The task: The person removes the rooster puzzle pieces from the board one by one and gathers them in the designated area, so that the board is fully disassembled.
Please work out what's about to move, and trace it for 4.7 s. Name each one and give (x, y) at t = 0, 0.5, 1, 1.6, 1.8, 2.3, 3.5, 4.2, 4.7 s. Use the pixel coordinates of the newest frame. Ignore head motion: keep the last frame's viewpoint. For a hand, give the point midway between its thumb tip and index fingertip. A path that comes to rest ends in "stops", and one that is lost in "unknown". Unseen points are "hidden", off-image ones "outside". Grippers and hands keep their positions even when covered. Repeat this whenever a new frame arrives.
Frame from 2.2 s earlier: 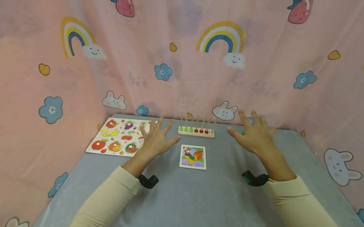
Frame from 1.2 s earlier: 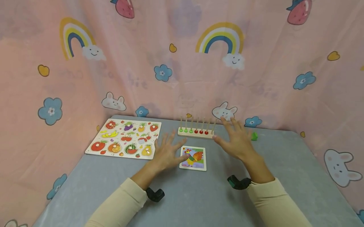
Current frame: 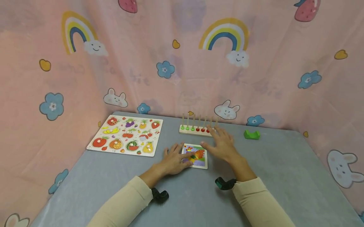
right hand: (209, 134) (201, 137) (196, 142) (193, 146) stops

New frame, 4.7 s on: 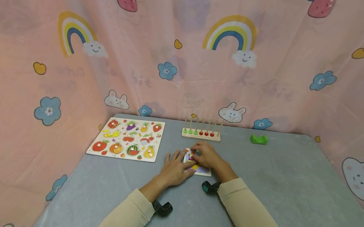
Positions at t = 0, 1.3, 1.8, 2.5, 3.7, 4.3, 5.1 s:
rooster head puzzle piece: (192, 153) (202, 149) (211, 149) (222, 152) (231, 157) stops
right hand: (196, 152) (210, 149) (219, 149) (230, 151) (239, 156) (241, 154) (236, 144)

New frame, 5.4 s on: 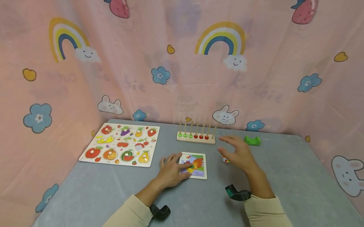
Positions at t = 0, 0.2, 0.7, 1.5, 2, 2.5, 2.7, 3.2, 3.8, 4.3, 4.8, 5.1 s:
right hand: (224, 143) (219, 142) (207, 143) (199, 148) (197, 154) (196, 157) (197, 157) (197, 157) (197, 158) (197, 157) (198, 157) (200, 157)

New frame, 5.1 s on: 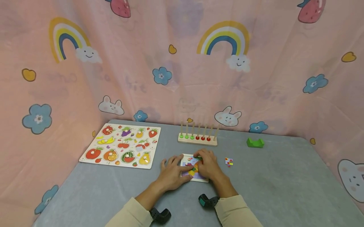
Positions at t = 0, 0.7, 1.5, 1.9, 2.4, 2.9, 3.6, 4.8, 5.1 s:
light blue puzzle piece: (195, 160) (194, 160) (195, 158) (203, 152) (217, 149) (231, 150) (248, 153) (247, 164) (247, 165)
right hand: (202, 159) (200, 158) (201, 155) (210, 151) (224, 148) (239, 149) (255, 152) (253, 162) (253, 162)

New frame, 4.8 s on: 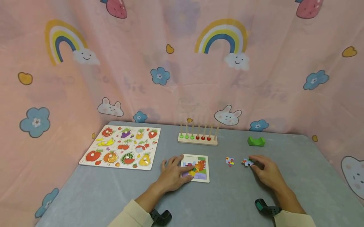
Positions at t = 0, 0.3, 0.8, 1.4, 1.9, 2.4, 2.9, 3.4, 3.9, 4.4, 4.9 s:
right hand: (254, 161) (254, 161) (256, 159) (243, 146) (224, 147) (213, 148) (208, 152) (206, 158) stops

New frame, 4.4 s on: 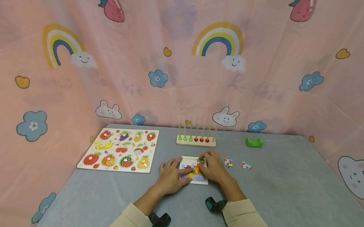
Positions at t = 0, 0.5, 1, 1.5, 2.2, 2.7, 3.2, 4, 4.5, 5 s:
green and orange puzzle piece: (201, 162) (201, 162) (202, 161) (208, 155) (223, 151) (239, 152) (253, 154) (265, 163) (265, 166) (266, 167)
right hand: (204, 162) (205, 162) (208, 158) (215, 154) (230, 151) (245, 152) (258, 153) (270, 160) (270, 164) (271, 165)

